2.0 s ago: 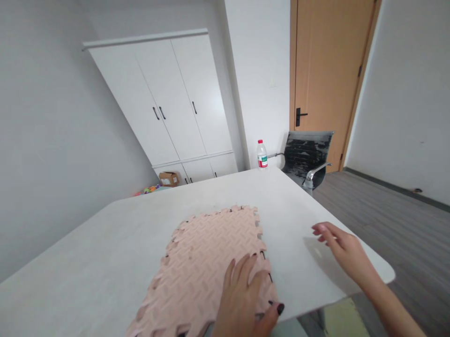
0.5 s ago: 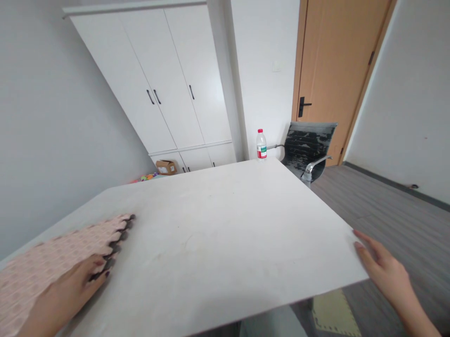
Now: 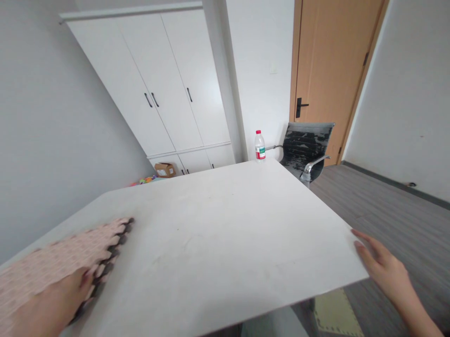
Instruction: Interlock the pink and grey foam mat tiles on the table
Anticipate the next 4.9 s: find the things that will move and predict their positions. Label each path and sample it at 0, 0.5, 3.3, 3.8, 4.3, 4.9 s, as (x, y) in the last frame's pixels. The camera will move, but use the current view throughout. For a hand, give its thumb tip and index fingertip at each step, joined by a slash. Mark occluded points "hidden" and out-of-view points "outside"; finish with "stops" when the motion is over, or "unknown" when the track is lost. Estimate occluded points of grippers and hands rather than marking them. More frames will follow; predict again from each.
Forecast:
pink foam mat tile: hidden (34, 285) hidden (202, 259) (201, 249) (204, 254)
right hand: (358, 244)/(356, 235) (363, 243)/(376, 226) (360, 255)/(351, 236) stops

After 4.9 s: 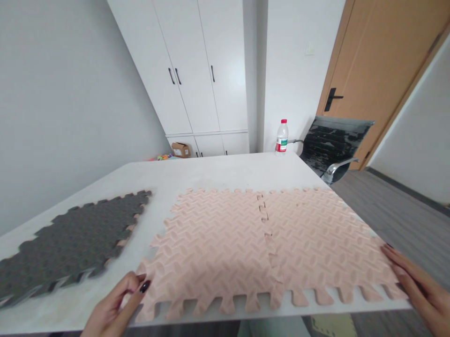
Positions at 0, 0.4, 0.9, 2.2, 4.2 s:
left hand: (145, 287)/(133, 300) (154, 287)/(153, 280) (204, 238)/(206, 219) (268, 218)/(266, 201) unknown
right hand: (397, 278)/(387, 255) (397, 278)/(386, 254) (396, 274)/(384, 253) (272, 269)/(263, 245) (392, 220)/(374, 197)

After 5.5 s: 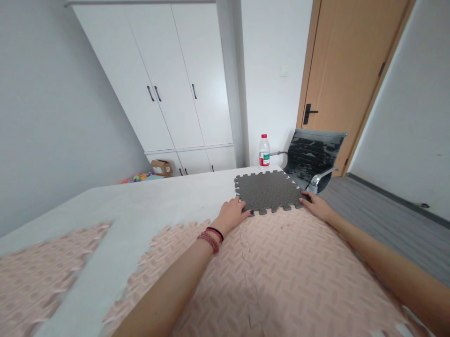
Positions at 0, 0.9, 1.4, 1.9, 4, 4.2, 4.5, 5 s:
pink foam mat tile: (39, 276) (39, 276) (39, 276) (39, 276) (100, 222) (149, 211) (184, 217) (183, 209)
left hand: (251, 211)/(244, 210) (261, 210)/(251, 200) (271, 208)/(252, 205) (268, 207)/(253, 204) (26, 261)/(27, 267) (97, 242)/(97, 247) (128, 250)/(128, 254) (141, 246)/(142, 249)
right hand: (300, 199)/(300, 193) (282, 207)/(298, 202) (296, 202)/(300, 200) (305, 201)/(301, 196) (300, 206)/(302, 201) (302, 205)/(303, 200) (251, 211)/(251, 216) (238, 212)/(237, 215)

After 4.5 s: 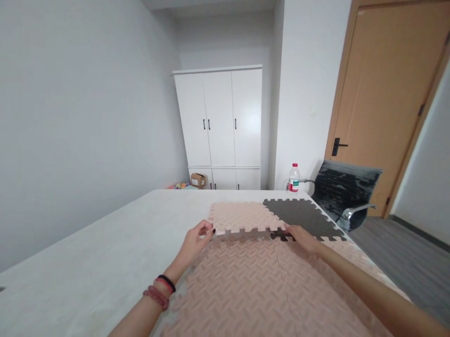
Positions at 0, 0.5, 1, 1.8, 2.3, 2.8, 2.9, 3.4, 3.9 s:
left hand: (212, 230)/(210, 234) (212, 232)/(211, 235) (213, 234)/(211, 235) (214, 234)/(211, 234) (214, 235)/(214, 225) (226, 233)/(229, 225) stops
right hand: (288, 225)/(285, 231) (278, 223)/(276, 227) (274, 235)/(273, 233) (271, 233)/(269, 223) (266, 234)/(265, 223) (269, 234)/(265, 223) (269, 233)/(265, 223) (240, 231)/(243, 219) (239, 229)/(242, 220)

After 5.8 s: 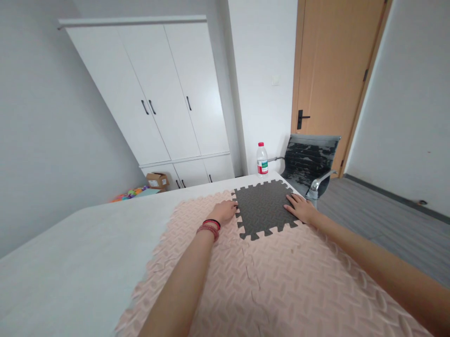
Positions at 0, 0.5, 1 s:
left hand: (239, 213)/(238, 206) (237, 209)/(235, 200) (239, 204)/(235, 194)

